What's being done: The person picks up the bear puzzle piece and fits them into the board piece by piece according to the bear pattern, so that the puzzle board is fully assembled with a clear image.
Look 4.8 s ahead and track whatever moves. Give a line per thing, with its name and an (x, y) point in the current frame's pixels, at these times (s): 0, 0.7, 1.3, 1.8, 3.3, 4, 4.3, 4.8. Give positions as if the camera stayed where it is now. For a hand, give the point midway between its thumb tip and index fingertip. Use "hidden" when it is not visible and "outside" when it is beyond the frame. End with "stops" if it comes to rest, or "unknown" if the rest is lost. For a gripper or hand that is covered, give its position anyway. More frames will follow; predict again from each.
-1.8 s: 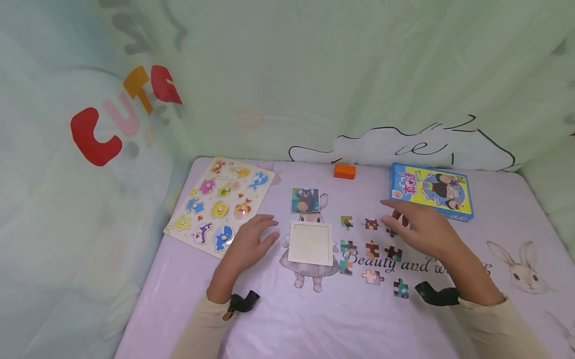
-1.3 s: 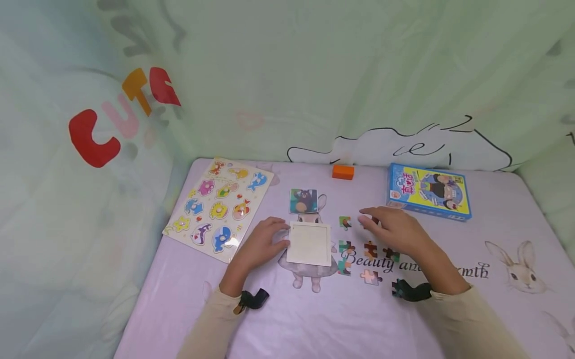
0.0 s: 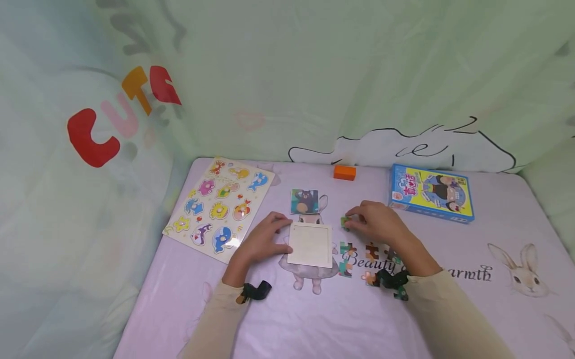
green corner puzzle piece: (345, 222) (345, 222) (344, 224) (325, 228) (300, 230) stops
right hand: (358, 222) (358, 223) (356, 223) (338, 227) (317, 226) (315, 228) (314, 230) (315, 233)

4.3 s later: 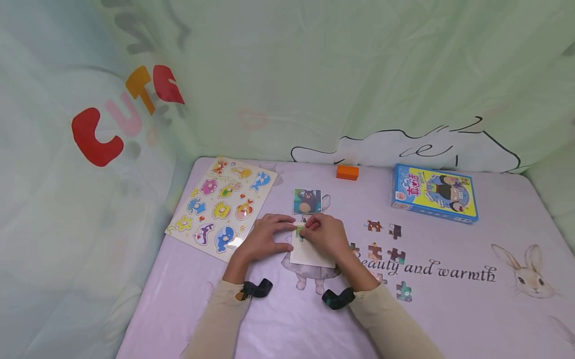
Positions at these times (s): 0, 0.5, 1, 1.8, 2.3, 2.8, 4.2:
right hand: (317, 230) (318, 233) (318, 234) (318, 233) (323, 233) (360, 220) (388, 225)

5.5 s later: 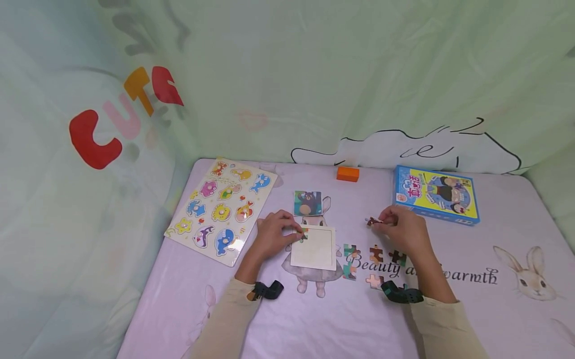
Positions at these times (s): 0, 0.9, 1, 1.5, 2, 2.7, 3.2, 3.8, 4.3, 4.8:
brown bear-ears puzzle piece: (372, 222) (346, 223) (341, 224) (327, 229) (318, 231) (314, 234) stops
right hand: (389, 224) (363, 221) (359, 222) (345, 227) (337, 228) (333, 229) stops

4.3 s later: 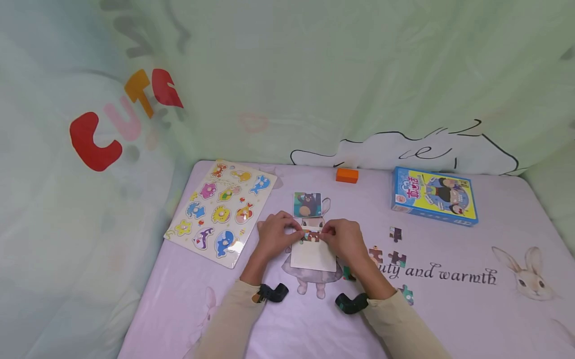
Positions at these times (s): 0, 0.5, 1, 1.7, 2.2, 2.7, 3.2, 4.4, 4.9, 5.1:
right hand: (333, 235) (333, 235) (330, 236) (326, 235) (325, 235) (326, 236) (336, 234) (412, 230) stops

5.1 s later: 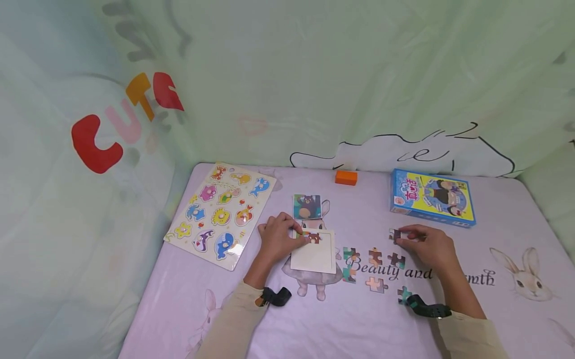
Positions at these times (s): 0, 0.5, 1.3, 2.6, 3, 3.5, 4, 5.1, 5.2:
dark purple corner puzzle piece: (396, 235) (397, 236) (393, 236) (337, 235) (328, 237) (324, 239) stops
left hand: (318, 237) (318, 237) (318, 237) (318, 237) (318, 236) (318, 236) (317, 236) (334, 236) (334, 235)
right hand: (411, 236) (414, 236) (410, 231) (354, 230) (344, 231) (341, 234) stops

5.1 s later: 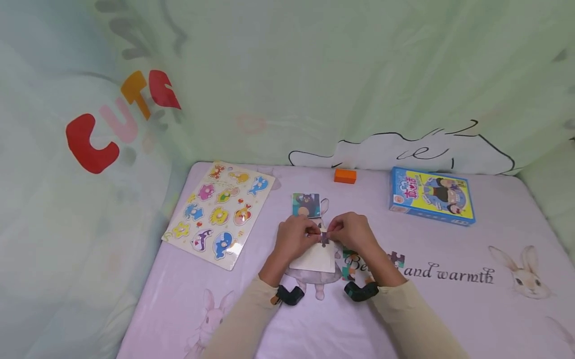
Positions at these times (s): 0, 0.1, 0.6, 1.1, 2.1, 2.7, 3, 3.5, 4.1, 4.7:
left hand: (333, 235) (333, 234) (333, 235) (333, 235) (312, 231) stops
right hand: (340, 235) (339, 236) (338, 239) (338, 238) (340, 234) (341, 232) (351, 232) (364, 248) (364, 252) (366, 248)

